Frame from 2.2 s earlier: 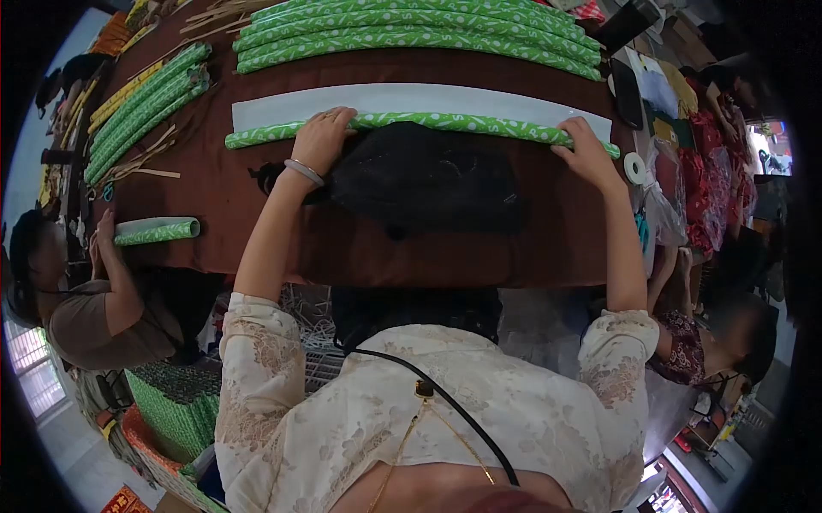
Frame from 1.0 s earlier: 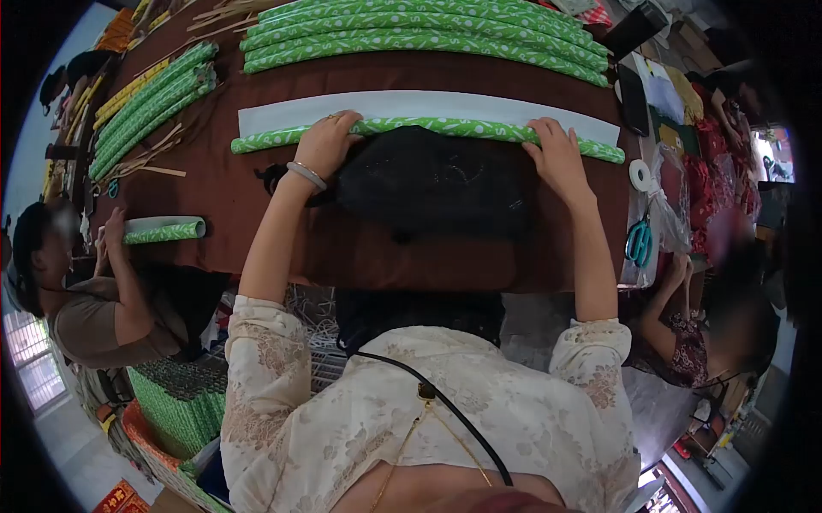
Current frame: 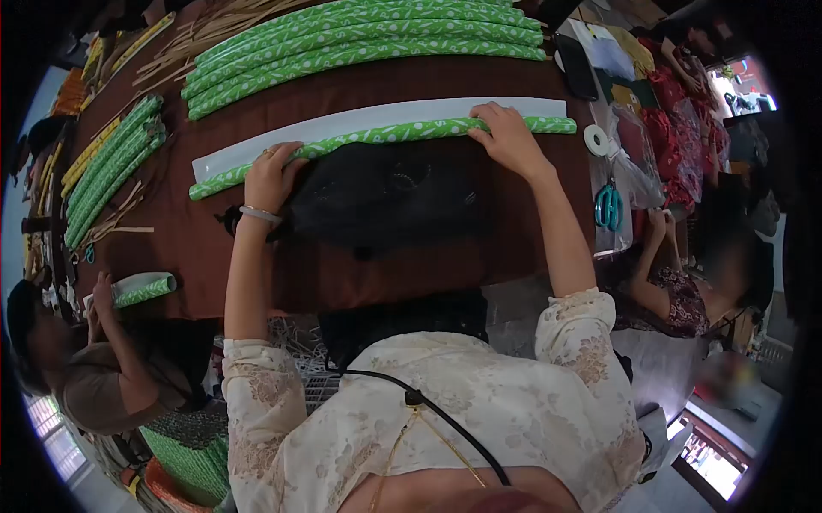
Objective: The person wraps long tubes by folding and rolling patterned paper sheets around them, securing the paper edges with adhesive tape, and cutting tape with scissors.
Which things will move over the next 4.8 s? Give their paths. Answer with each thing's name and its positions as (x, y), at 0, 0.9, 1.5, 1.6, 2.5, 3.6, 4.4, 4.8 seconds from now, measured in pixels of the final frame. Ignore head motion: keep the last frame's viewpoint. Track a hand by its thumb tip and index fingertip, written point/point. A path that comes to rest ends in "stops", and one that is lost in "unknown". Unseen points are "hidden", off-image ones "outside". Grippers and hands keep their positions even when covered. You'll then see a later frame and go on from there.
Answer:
green patterned paper roll: (383, 135) (368, 135) (362, 139) (365, 137) (379, 137) (347, 135) (358, 135) (370, 134)
right hand: (473, 130)/(475, 115) (444, 132)/(443, 117) (445, 129)/(443, 114) (446, 131)/(445, 114) (444, 142)/(449, 120) (449, 135)/(449, 116) stops

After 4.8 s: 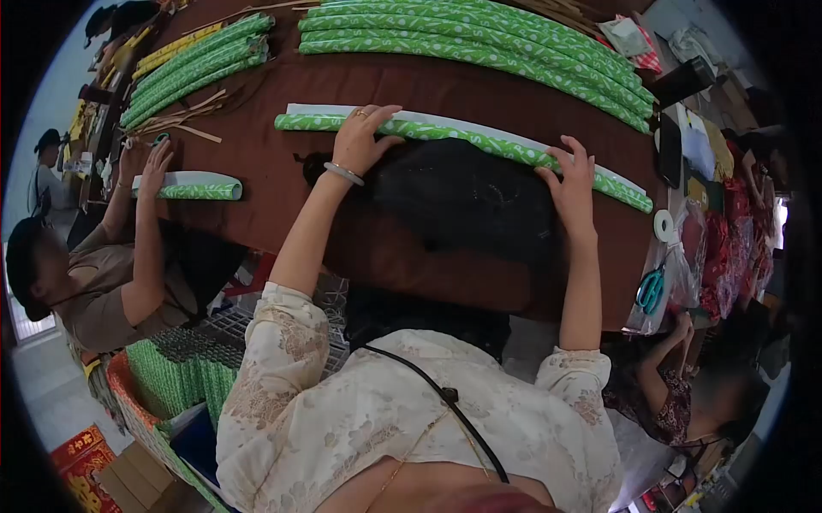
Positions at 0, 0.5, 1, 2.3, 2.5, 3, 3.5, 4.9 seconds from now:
green patterned paper roll: (478, 139) (469, 135) (459, 129) (480, 139) (487, 141) (489, 139) (486, 127) (502, 228)
left hand: (398, 136)/(398, 112) (399, 137)/(392, 120) (402, 138)/(395, 118) (397, 135)/(394, 117) (395, 133)/(394, 116) (399, 133)/(409, 111) (408, 124)/(404, 101) (422, 263)/(411, 281)
right hand: (545, 168)/(552, 153) (545, 165)/(550, 151) (544, 160)/(552, 148) (544, 167)/(551, 149) (542, 167)/(547, 153) (540, 162)/(544, 149) (534, 156)/(543, 140) (575, 206)/(579, 178)

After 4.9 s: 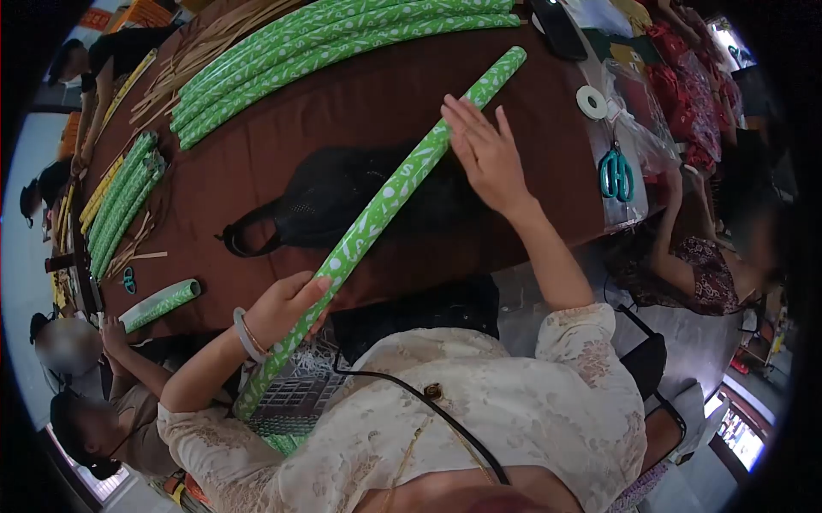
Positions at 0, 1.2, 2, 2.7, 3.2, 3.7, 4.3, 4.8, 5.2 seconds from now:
green patterned paper roll: (383, 208) (403, 205) (374, 246) (352, 272) (340, 296) (342, 294) (337, 291) (278, 243) (259, 276)
left hand: (324, 280)/(331, 298) (341, 291)/(352, 309) (341, 292)/(351, 311) (339, 290)/(350, 313) (334, 295)/(352, 321) (332, 302)/(353, 323) (329, 299)/(347, 318) (224, 372)/(232, 357) (232, 313)/(216, 270)
right hand: (455, 140)/(446, 110) (518, 52)/(535, 41) (425, 202)/(405, 166) (388, 261)/(361, 228) (374, 282)/(351, 294) (377, 267)/(354, 248) (382, 243)/(344, 221) (348, 229)/(319, 210) (347, 249)/(316, 227)

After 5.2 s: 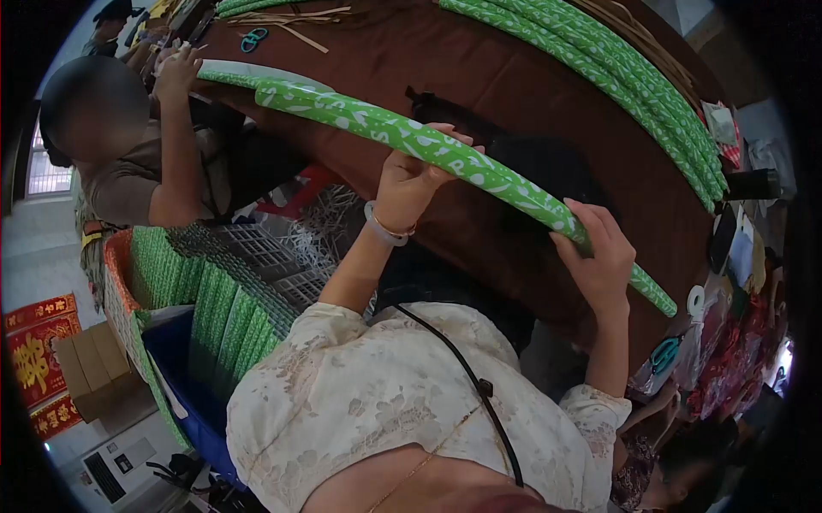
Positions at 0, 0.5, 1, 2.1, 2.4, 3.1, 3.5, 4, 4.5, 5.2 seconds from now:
green patterned paper roll: (488, 174) (460, 183) (450, 182) (484, 183) (499, 188) (611, 85) (609, 81) (611, 89) stops
left hand: (436, 171)/(447, 122) (429, 185)/(435, 151) (444, 203)/(442, 183) (465, 198)/(467, 169) (468, 195)/(471, 160) (446, 185)/(460, 171) (392, 198)/(404, 189) unknown
right hand: (558, 234)/(571, 202) (487, 212)/(471, 159) (448, 211)/(421, 154) (494, 249)/(477, 214) (600, 259)/(621, 220) (651, 134)/(660, 112) (636, 113)/(637, 92) (631, 100)/(636, 81) (637, 144)/(633, 130) (526, 130)/(514, 106)

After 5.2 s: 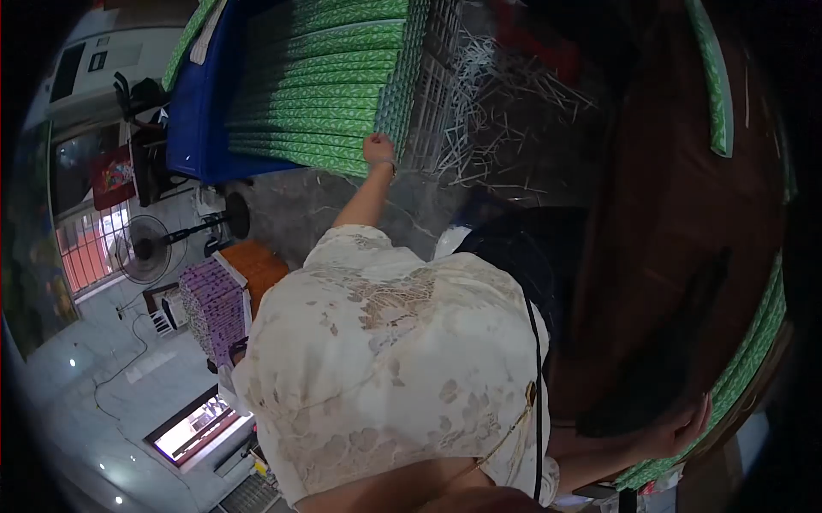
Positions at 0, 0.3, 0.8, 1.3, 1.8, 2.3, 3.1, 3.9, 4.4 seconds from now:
green patterned paper roll: hidden hidden (324, 81) (328, 82) (578, 120) (701, 292) (669, 408) (647, 392) (654, 390)
left hand: (382, 135)/(379, 133) (341, 90)/(336, 97) (356, 95)/(350, 88) (364, 75)/(369, 75) (685, 262)/(683, 256) (635, 423)/(658, 408) (710, 329)/(719, 336) (704, 323)/(710, 340) (701, 323)/(709, 335)
right hand: (693, 411)/(708, 396) (706, 378)/(719, 357) (703, 372)/(714, 351) (700, 388)/(713, 371) (636, 287)/(645, 264) (677, 359)/(705, 372) (628, 433)/(640, 440) (554, 486)/(554, 490) (552, 488)/(551, 489)

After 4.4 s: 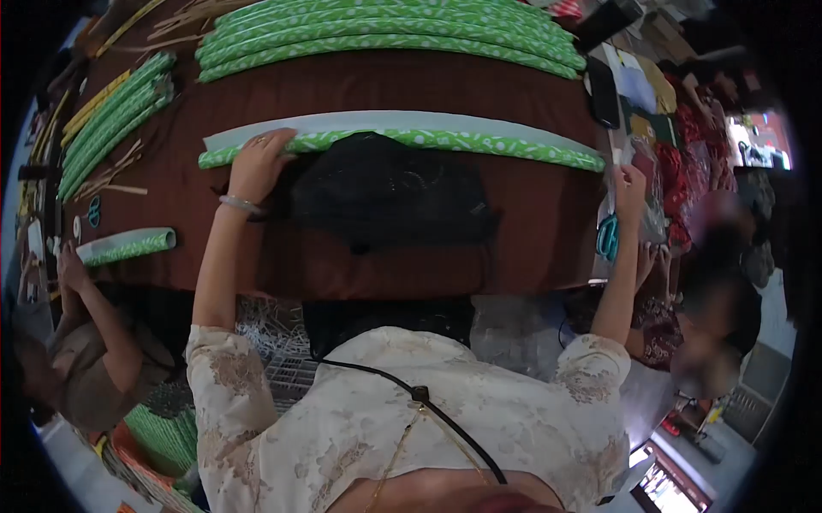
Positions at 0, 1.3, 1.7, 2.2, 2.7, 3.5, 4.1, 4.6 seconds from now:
green patterned paper roll: (405, 136) (319, 131) stops
white tape roll: (618, 160) (345, 125) (338, 110) (341, 115) (326, 117) (321, 112) stops
left hand: (288, 154)/(291, 132) (304, 135)/(312, 143) (218, 135)/(212, 137) (210, 145)/(208, 148) (208, 141)/(206, 145) (208, 141)/(208, 144) (211, 140)/(209, 144) (215, 143)/(199, 151)
right hand: (617, 168)/(620, 164) (361, 132)/(355, 136) (315, 87)/(319, 122) (313, 116)/(331, 119) (306, 117)/(338, 119) (301, 112)/(333, 116) stops

